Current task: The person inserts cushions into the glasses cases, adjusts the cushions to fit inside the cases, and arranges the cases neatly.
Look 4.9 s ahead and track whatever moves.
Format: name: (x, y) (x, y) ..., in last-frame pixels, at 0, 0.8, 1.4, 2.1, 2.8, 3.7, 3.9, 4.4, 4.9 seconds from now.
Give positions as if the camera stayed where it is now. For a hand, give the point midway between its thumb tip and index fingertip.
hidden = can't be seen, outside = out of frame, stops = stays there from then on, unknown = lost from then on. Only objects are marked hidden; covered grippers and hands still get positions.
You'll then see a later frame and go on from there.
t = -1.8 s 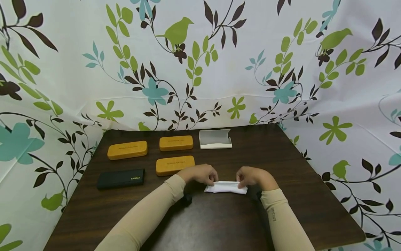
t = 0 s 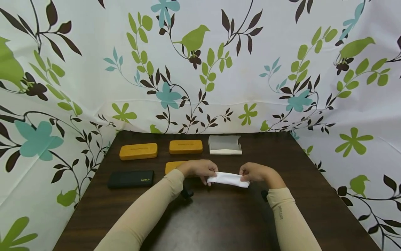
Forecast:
folded white cloth cushion: (228, 179) (224, 170) (222, 160) (223, 152) (224, 148) stops
left hand: (215, 180) (212, 170) (210, 161) (212, 153) (213, 148) (209, 148) (209, 149) (210, 140) (211, 139)
right hand: (241, 182) (237, 172) (235, 161) (234, 153) (235, 147) (235, 145) (235, 146) (240, 139) (236, 138)

